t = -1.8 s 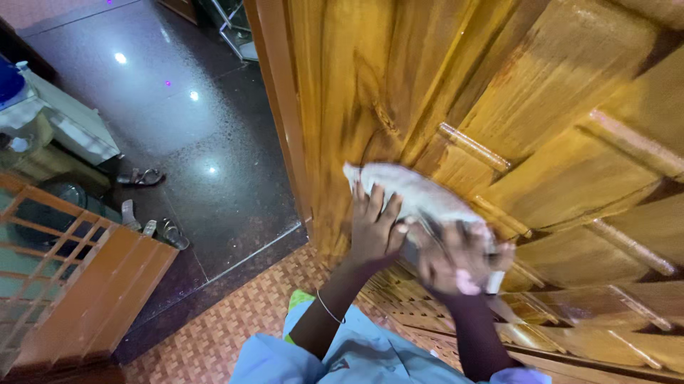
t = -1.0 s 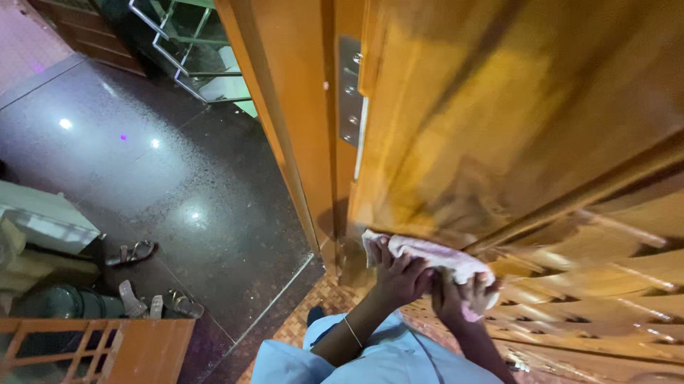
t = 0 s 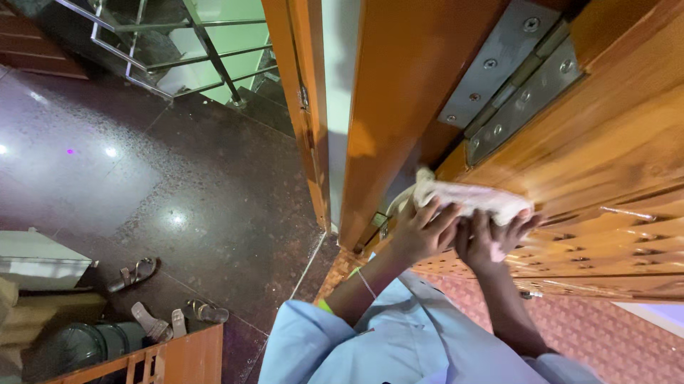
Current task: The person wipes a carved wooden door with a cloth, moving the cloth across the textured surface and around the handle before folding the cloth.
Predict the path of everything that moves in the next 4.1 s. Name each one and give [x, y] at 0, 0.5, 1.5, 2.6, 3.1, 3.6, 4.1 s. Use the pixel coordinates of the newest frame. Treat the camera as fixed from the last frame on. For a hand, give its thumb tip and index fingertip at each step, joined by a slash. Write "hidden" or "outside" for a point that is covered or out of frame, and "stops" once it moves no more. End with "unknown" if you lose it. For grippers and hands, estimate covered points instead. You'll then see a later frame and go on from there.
pale checked cloth: [470, 199] [484, 197] [549, 227] outside outside outside outside
left hand: [457, 223]/[461, 207] [466, 214]/[469, 202] [540, 246]/[543, 232] outside outside [662, 298]/[678, 277] [659, 290]/[668, 268]
right hand: [463, 225]/[480, 206] [474, 222]/[496, 206] [549, 246]/[568, 234] outside outside outside outside

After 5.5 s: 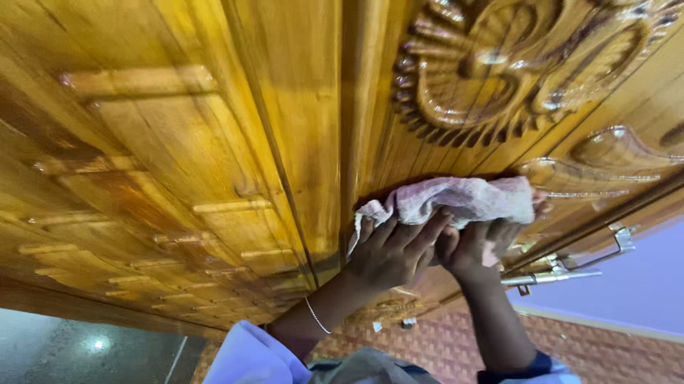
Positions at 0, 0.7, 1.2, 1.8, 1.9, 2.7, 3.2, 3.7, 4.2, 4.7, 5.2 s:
pale checked cloth: [449, 199] [398, 135] [364, 267] [329, 238] [325, 256] [320, 277] [367, 250] [269, 247] [229, 269] [223, 293] [274, 311]
left hand: [442, 237]/[452, 203] [396, 200]/[381, 156] [364, 294]/[357, 273] [327, 265]/[322, 249] [324, 277]/[318, 264] [319, 286]/[309, 272] [373, 273]/[362, 257] [271, 273]/[252, 254] [225, 292]/[222, 279] [230, 309]/[212, 293] [273, 318]/[266, 314]
right hand: [449, 225]/[496, 190] [407, 174]/[418, 115] [368, 283]/[373, 264] [331, 236]/[316, 243] [324, 260]/[313, 265] [313, 287]/[325, 268] [375, 265]/[389, 249] [274, 278]/[272, 251] [240, 290]/[247, 272] [219, 311]/[223, 295] [270, 321]/[275, 315]

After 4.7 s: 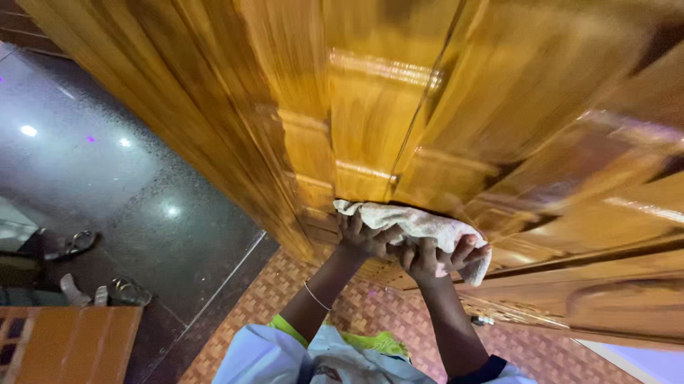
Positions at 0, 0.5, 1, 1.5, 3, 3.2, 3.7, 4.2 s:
pale checked cloth: [417, 225] [401, 259] [383, 276] [343, 246] [399, 288] [400, 274] [319, 258] [357, 275]
left hand: [409, 246]/[404, 219] [395, 265]/[391, 259] [374, 291]/[373, 281] [341, 259]/[324, 246] [395, 299]/[401, 291] [396, 285]/[398, 276] [326, 252]/[312, 250] [355, 285]/[346, 272]
right hand: [408, 245]/[429, 229] [393, 268]/[403, 264] [383, 283]/[387, 278] [339, 260]/[341, 251] [403, 294]/[414, 288] [401, 285]/[415, 280] [315, 268]/[307, 257] [355, 292]/[347, 276]

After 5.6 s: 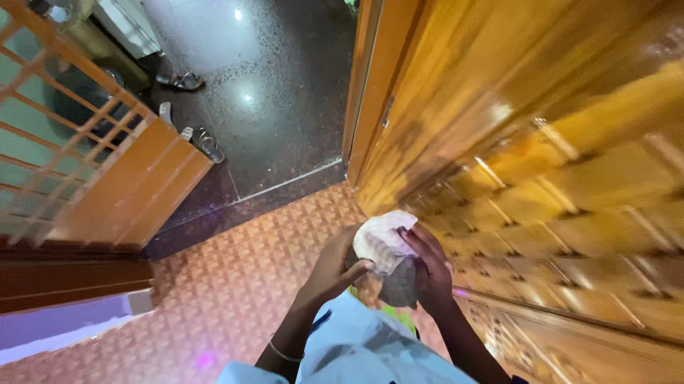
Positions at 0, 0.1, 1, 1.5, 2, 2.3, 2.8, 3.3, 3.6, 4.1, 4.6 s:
pale checked cloth: [386, 245] [403, 264] outside outside hidden hidden hidden hidden hidden hidden hidden
left hand: [374, 264]/[364, 226] [393, 285]/[376, 257] outside outside unknown
right hand: [419, 257]/[406, 235] [436, 275]/[423, 249] outside outside unknown

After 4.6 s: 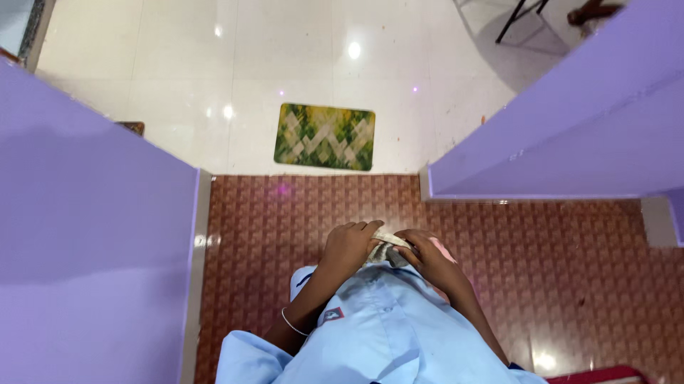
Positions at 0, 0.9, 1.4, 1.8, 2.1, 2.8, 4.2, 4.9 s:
pale checked cloth: [387, 244] outside outside outside outside outside outside outside
left hand: [379, 242]/[380, 223] outside outside outside outside outside outside outside
right hand: [394, 248]/[395, 238] outside outside outside outside outside outside outside

